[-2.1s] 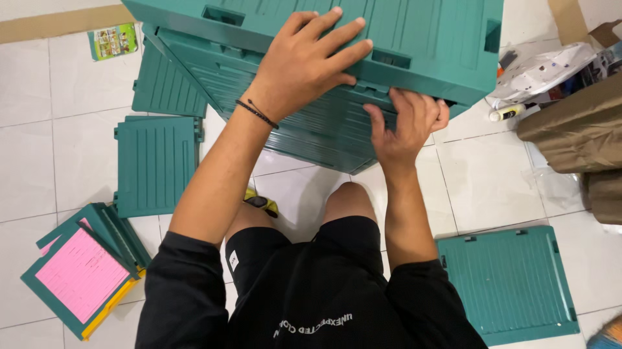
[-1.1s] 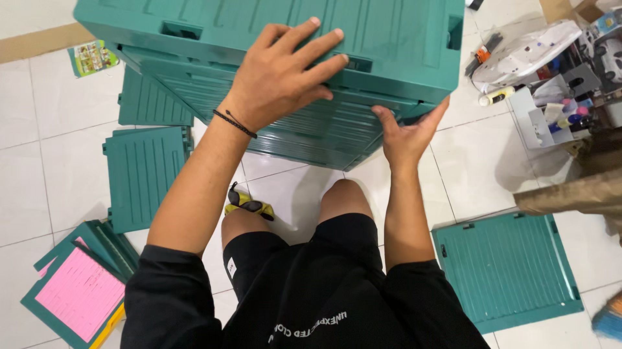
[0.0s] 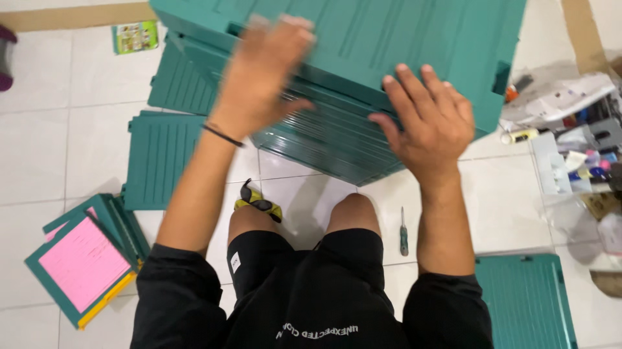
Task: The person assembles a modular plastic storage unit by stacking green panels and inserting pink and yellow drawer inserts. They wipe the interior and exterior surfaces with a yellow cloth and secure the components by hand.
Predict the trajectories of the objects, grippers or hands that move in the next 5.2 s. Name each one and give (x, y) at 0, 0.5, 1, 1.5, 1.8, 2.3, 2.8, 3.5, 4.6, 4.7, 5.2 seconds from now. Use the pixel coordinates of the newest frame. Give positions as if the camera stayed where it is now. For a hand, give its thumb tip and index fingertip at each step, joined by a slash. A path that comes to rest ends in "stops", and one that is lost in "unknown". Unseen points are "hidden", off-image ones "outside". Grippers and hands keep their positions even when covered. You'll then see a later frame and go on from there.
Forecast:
green plastic storage cabinet: (340, 68) (369, 64) (384, 61) (370, 59) (374, 57) (378, 56) (379, 52) (375, 21) outside outside (379, 47)
left hand: (300, 110)/(305, 37) (283, 94)/(277, 41) (301, 101)/(292, 51) (277, 106)/(239, 43) (285, 113)/(238, 56) (283, 120)/(228, 66) (368, 132)/(380, 68) (442, 87)/(436, 43) (463, 80)/(494, 32) (463, 80)/(493, 30) (352, 123)/(358, 61)
right hand: (371, 112)/(390, 75) (415, 116)/(446, 85) (308, 96)/(322, 53) (311, 100)/(331, 63) (310, 106)/(331, 71) (303, 111)/(331, 75) (432, 106)/(473, 73) (473, 87)/(464, 69) (611, 89)/(553, 86) (613, 85)/(555, 82) (559, 95)/(539, 87)

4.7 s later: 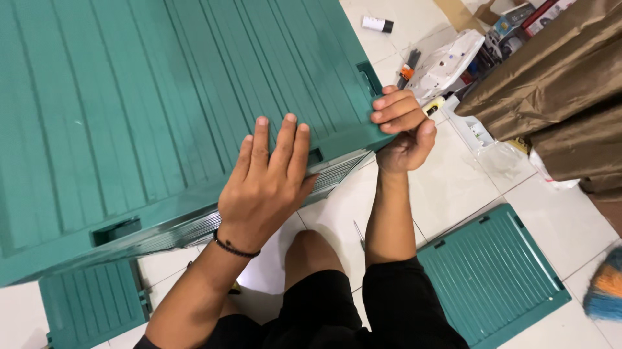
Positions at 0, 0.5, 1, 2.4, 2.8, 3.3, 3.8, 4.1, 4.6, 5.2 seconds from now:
green plastic storage cabinet: (185, 116) (200, 183) (220, 197) (225, 194) (235, 199) (250, 199) (253, 193) (247, 190) (276, 180) (267, 180)
left hand: (306, 168)/(301, 125) (222, 253)/(183, 210) (149, 283)/(89, 260) (223, 293)/(188, 249) (245, 307)/(209, 259) (207, 234)/(185, 193) (230, 214)/(193, 188) (224, 221)/(191, 193) (190, 230)/(155, 199) (201, 240)/(162, 215)
right hand: (434, 124)/(390, 132) (394, 154)/(377, 146) (192, 258)/(184, 235) (219, 319)/(228, 289) (253, 293)/(266, 294) (330, 233)/(347, 221) (233, 222)/(242, 188) (230, 221)/(243, 191) (232, 231)/(233, 190) (193, 255)/(198, 215)

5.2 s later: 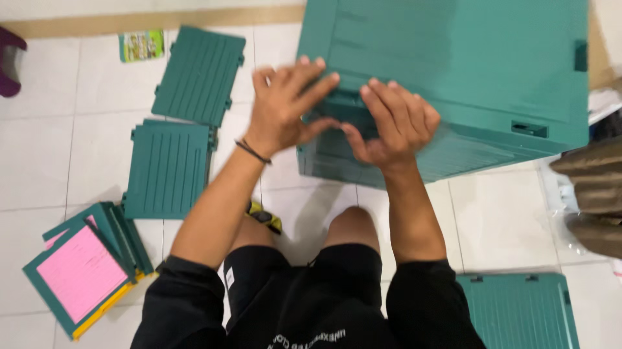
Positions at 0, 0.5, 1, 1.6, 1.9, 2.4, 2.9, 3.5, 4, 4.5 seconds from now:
green plastic storage cabinet: (437, 82) (421, 88) (437, 98) (363, 84) (361, 85) (376, 87) (351, 88) (343, 57) (343, 65) (357, 102)
left hand: (333, 122)/(334, 76) (356, 155)/(378, 111) (361, 82)/(380, 67) (378, 90)/(385, 73) (359, 118)/(368, 92) (251, 110)/(241, 74) (243, 103)/(250, 87) (308, 91)/(320, 56) (301, 106)/(322, 89) (336, 168)/(353, 151)
right hand: (342, 117)/(365, 86) (451, 129)/(445, 127) (407, 161)/(408, 162) (469, 127)/(480, 131) (497, 98)/(507, 101) (389, 90)/(390, 77) (388, 101)/(378, 91) (305, 148)/(300, 94) (312, 134)/(295, 110) (421, 130)/(409, 110)

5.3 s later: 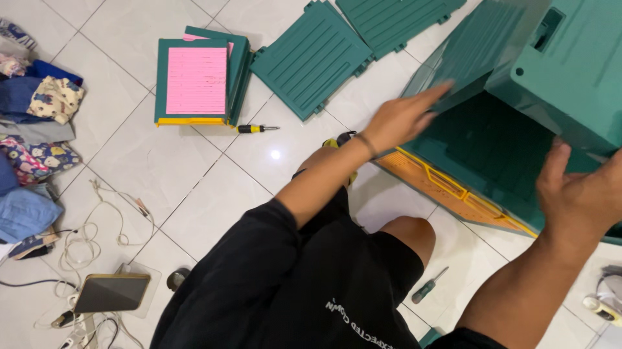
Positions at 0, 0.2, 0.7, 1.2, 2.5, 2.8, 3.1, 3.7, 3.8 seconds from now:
green plastic storage cabinet: (525, 111) (502, 113) (516, 135) stops
pink door panel with yellow handle: (194, 82) (194, 82) (194, 82) (203, 71) (424, 194) (442, 195) (481, 224) (493, 221) (494, 221)
left hand: (434, 117)/(450, 80) (356, 146)/(357, 128) (215, 104)/(220, 108) (214, 99)/(218, 107) (345, 174)/(351, 151) (385, 179)/(393, 162) (437, 204)/(458, 190) (416, 191)/(427, 170) (416, 189)/(427, 172)
right hand: (566, 159)/(599, 142) (547, 156)/(595, 139) (457, 241)/(467, 231) (434, 231)/(442, 229) (464, 235)/(479, 223) (453, 231)/(472, 229) (458, 231)/(487, 222) (511, 251)/(515, 240) (514, 252)/(517, 239)

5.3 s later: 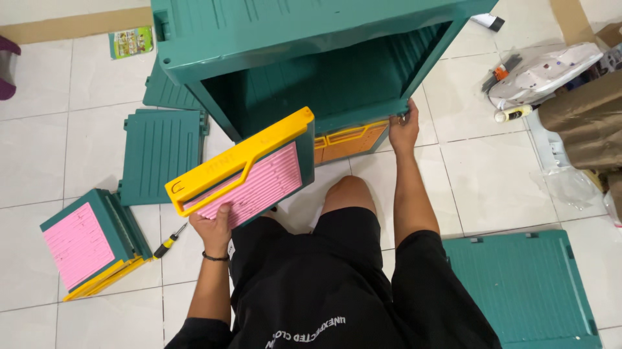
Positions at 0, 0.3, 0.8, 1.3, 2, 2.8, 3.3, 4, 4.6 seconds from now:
green plastic storage cabinet: (311, 68) (290, 78) (279, 95) stops
pink door panel with yellow handle: (248, 176) (273, 161) (312, 151) (333, 143) (337, 137) (335, 130) (332, 128) (351, 120) (344, 118)
left hand: (227, 204)/(214, 189) (251, 192)/(244, 181) (283, 185)/(272, 171) (305, 171)/(292, 156) (306, 163)/(293, 148) (300, 149)/(289, 131) (308, 168)/(298, 149) (314, 166)/(305, 146) (313, 161)/(305, 145)
right hand: (391, 114)/(409, 99) (374, 145)/(389, 133) (370, 157)/(376, 150) (377, 155)/(382, 143) (384, 151)/(389, 138) (372, 160)/(377, 147) (374, 157)/(376, 144) (376, 154)/(378, 148) (378, 153)/(385, 138)

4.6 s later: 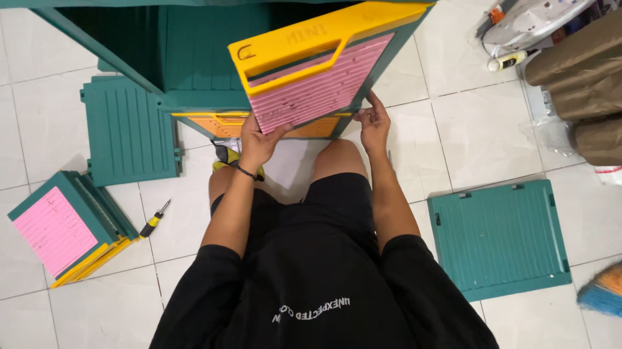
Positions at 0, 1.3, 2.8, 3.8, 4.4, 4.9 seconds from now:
pink door panel with yellow handle: (321, 73) (306, 76) (294, 81) (303, 80) (297, 84) (391, 98)
left hand: (290, 126)/(280, 108) (285, 125)/(279, 108) (280, 128)/(275, 115) (268, 103)/(256, 80) (273, 117)/(215, 76) (403, 59)/outside
right hand: (361, 111)/(369, 93) (433, 7)/outside (400, 41)/outside (416, 30)/outside (400, 49)/(425, 5) (403, 64)/(422, 24)

